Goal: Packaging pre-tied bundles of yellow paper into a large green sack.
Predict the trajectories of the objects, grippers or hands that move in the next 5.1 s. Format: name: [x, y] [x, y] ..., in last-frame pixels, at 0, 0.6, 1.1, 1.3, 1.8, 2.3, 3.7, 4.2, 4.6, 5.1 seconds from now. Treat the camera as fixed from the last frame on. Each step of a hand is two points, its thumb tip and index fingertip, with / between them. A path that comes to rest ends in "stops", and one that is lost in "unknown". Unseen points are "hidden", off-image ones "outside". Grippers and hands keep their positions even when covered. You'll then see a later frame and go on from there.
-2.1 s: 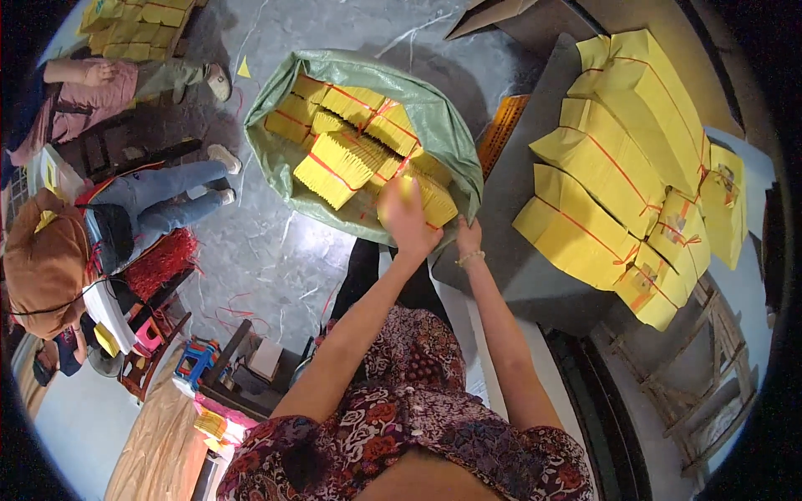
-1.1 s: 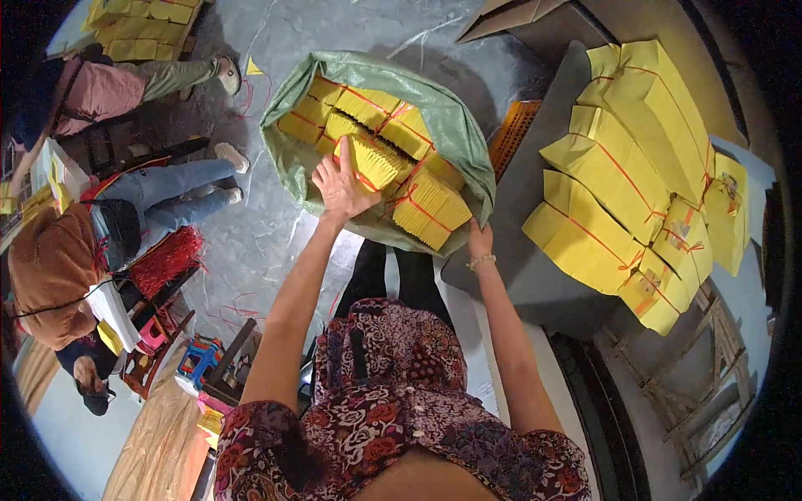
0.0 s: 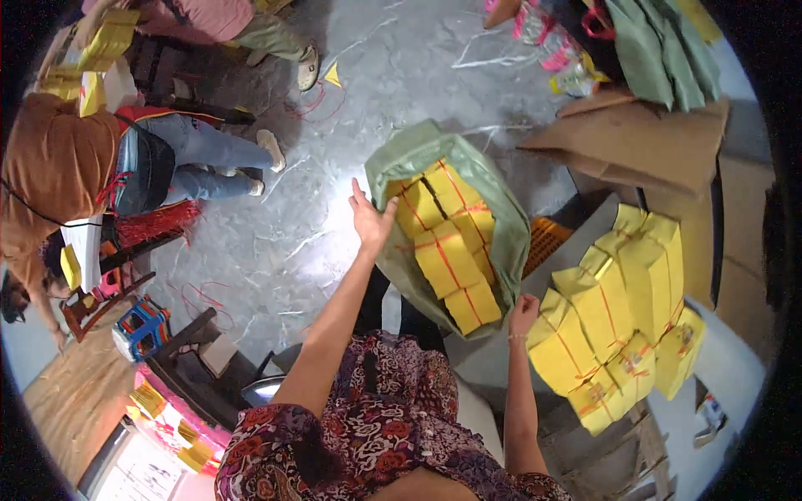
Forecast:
large green woven sack: [451, 228] [447, 188] [457, 203] [453, 205] [453, 220] [459, 244] [455, 233] [453, 229] [452, 226] [443, 229]
yellow paper bundle tied with red string: hidden [398, 52] [398, 52] [398, 52] [398, 52] [398, 52] [414, 199] [426, 209] [420, 219] [427, 228]
left hand: [395, 202]/[351, 180] [422, 160]/[421, 146] [415, 154]/[419, 152] [411, 167]/[413, 163] [443, 150]/[434, 152] [423, 126]/[430, 127] [386, 195]/[401, 189] [394, 192]/[415, 202] [388, 199]/[410, 212] [369, 185]/[385, 198]
right hand: [521, 297]/[524, 296] [427, 186]/[432, 174] [415, 196]/[424, 187] [407, 189]/[416, 182] [408, 181]/[414, 176] [431, 213]/[436, 210] [442, 216]/[446, 195] [426, 220]/[456, 206] [420, 225]/[441, 220] [469, 234]/[491, 225]

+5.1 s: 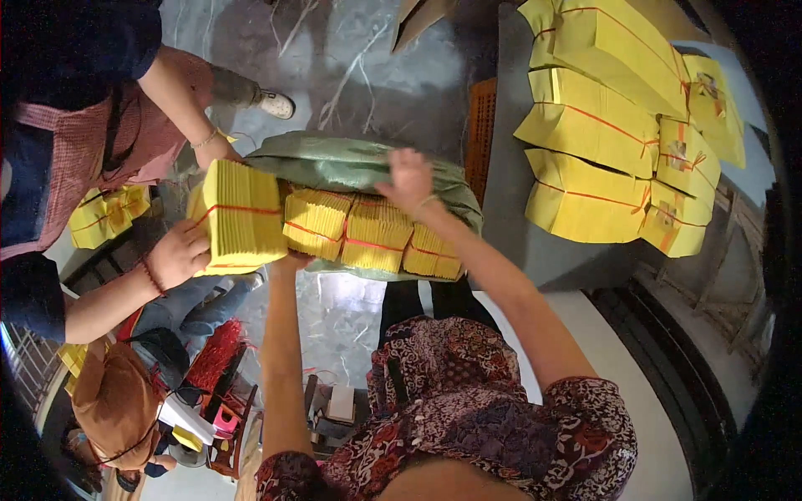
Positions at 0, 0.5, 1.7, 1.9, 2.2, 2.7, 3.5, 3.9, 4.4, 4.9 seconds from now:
large green woven sack: [370, 194] [351, 200] [355, 193] [367, 191] [344, 202] [335, 216] [314, 236] [306, 233] [303, 243] [322, 220]
yellow paper bundle tied with red string: [241, 215] [241, 215] [255, 223] [274, 217] [261, 225] [247, 242] [260, 228] stops
left hand: [276, 225]/[302, 218] [275, 226]/[269, 232] [247, 213]/[246, 198] [250, 207]/[254, 199] [245, 210]/[242, 212] [240, 221]/[234, 226] [223, 221]/[220, 229] [222, 218]/[218, 224] [225, 217]/[219, 223] [232, 218]/[230, 218]
right hand: [380, 186]/[394, 158] [415, 160]/[420, 144] [303, 212]/[306, 196] [325, 211]/[326, 188] [316, 207]/[317, 190] [237, 224]/[237, 217] [257, 205]/[258, 201] [256, 213]/[259, 208] [250, 222]/[253, 216] [267, 164]/[280, 150]

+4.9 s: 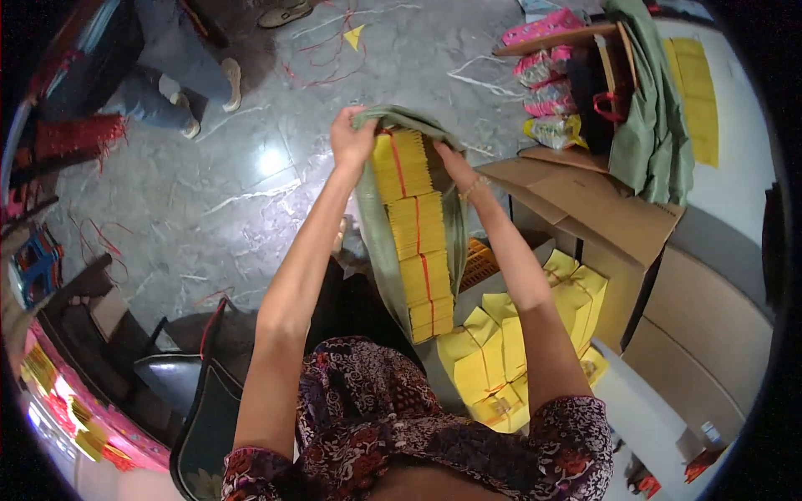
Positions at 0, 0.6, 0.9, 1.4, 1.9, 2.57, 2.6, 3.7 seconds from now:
large green woven sack: [409, 219] [397, 214] [383, 212] [391, 214] [385, 214] [392, 226] [393, 226] [400, 219]
left hand: [374, 117]/[367, 111] [304, 160]/[321, 155] [340, 176]/[357, 173] [321, 185]/[339, 184] [368, 273]/[359, 266] [380, 297]/[369, 293] [378, 297]/[367, 293] [360, 300]/[358, 296]
right hand: [435, 141]/[432, 141] [436, 178]/[419, 180] [409, 180]/[396, 180] [443, 211]/[444, 208] [449, 274]/[455, 271] [448, 305]/[450, 301] [448, 306]/[449, 302] [443, 296]/[456, 289]

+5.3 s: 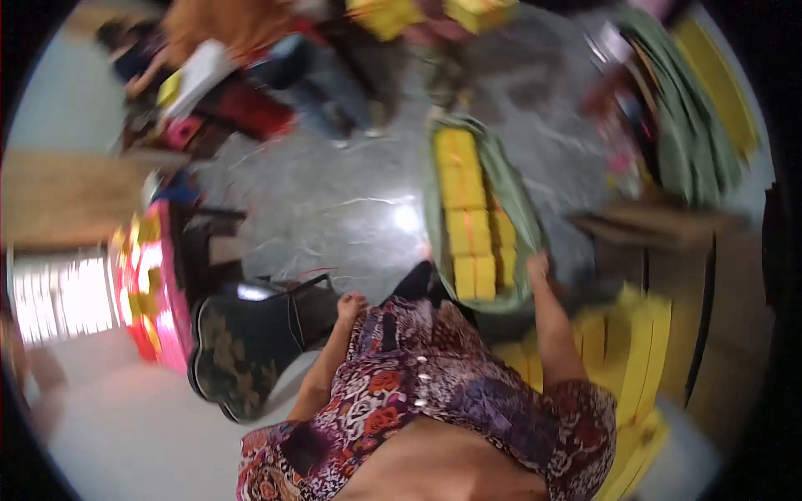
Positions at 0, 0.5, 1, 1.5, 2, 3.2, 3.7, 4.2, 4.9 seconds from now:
large green woven sack: [482, 215] [462, 222] [474, 242] [467, 234] [480, 223] [463, 221] [459, 223] [457, 220] [467, 222]
yellow paper bundle tied with red string: [479, 13] [479, 13] [479, 13] [479, 13] [480, 239] [485, 238] [474, 244] [484, 246] [492, 251]
left hand: [359, 293]/[358, 294] [463, 256]/[472, 247] [479, 296]/[482, 278] [454, 232]/[454, 226] [496, 232]/[478, 222] [498, 265]/[509, 218] [495, 264]/[516, 222] [494, 268]/[517, 226] [493, 269]/[519, 232]
right hand: [529, 260]/[532, 254] [524, 257]/[534, 253] [531, 257]/[539, 252] [527, 252]/[540, 248] [519, 246]/[518, 237] [493, 281]/[506, 286] [502, 287]/[505, 289] [501, 277]/[503, 285] [513, 279]/[522, 278]

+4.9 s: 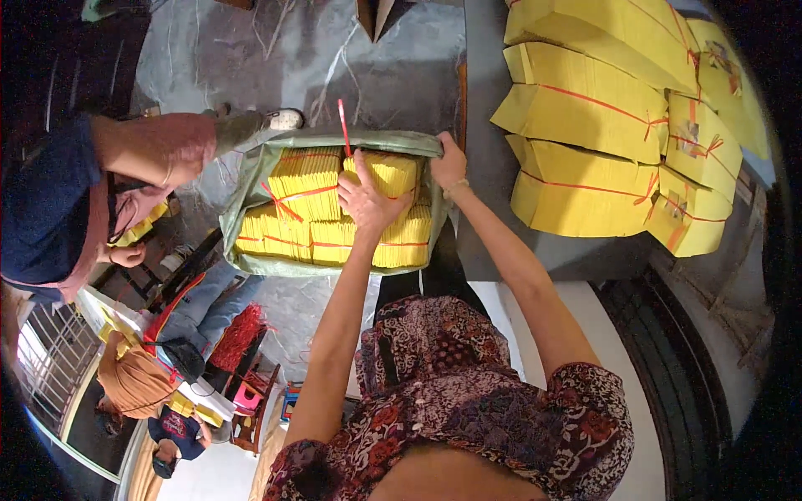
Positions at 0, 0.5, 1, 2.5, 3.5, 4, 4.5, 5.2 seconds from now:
large green woven sack: [336, 203] [334, 203] [337, 203] [332, 203] [323, 196] [347, 197] [380, 190] [400, 200]
yellow paper bundle tied with red string: [382, 179] [401, 171] [405, 187] [410, 194] stops
yellow paper bundle tied with red string: [307, 184] [307, 184] [307, 184] [335, 166] [366, 180] [338, 185] [307, 180] [305, 192]
left hand: [403, 195]/[354, 150] [431, 180]/[373, 146] [354, 144]/[370, 144] [343, 182]/[269, 165] [372, 195]/[319, 168] [398, 163]/[392, 148] [371, 164]/[364, 154] [374, 172]/[370, 159]
right hand: [434, 153]/[438, 137] [434, 149]/[438, 136] [440, 152]/[440, 143] [396, 154]/[405, 124] [344, 126]/[334, 110] [437, 171]/[449, 157] [416, 165]/[437, 156] [426, 176]/[444, 165]

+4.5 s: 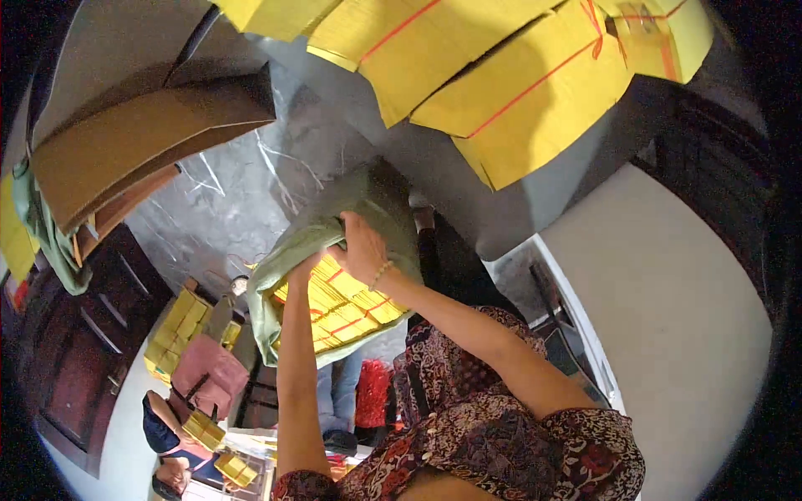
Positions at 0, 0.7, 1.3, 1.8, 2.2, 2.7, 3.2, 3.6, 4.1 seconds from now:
large green woven sack: [338, 269] [363, 261] [323, 305] [318, 291] stops
yellow paper bundle tied with red string: [313, 272] [323, 276] [309, 295] stops
yellow paper bundle tied with red string: [236, 468] [236, 468] [236, 468] [295, 422] [304, 423] [309, 435] [320, 420] [280, 396] [276, 345]
left hand: [331, 241]/[325, 233] [351, 230]/[344, 219] [366, 309]/[351, 297] [357, 351]/[357, 337] [352, 335]/[355, 316] [350, 344]/[354, 315] [334, 350]/[338, 325] [286, 359]/[289, 328] [279, 318]/[283, 293]
right hand: [334, 244]/[345, 220] [354, 239]/[358, 220] [371, 235]/[361, 218] [366, 323]/[357, 275] [360, 326]/[364, 286] [337, 342]/[353, 309] [314, 327]/[356, 288] [264, 326]/[288, 301] [249, 312]/[274, 288]

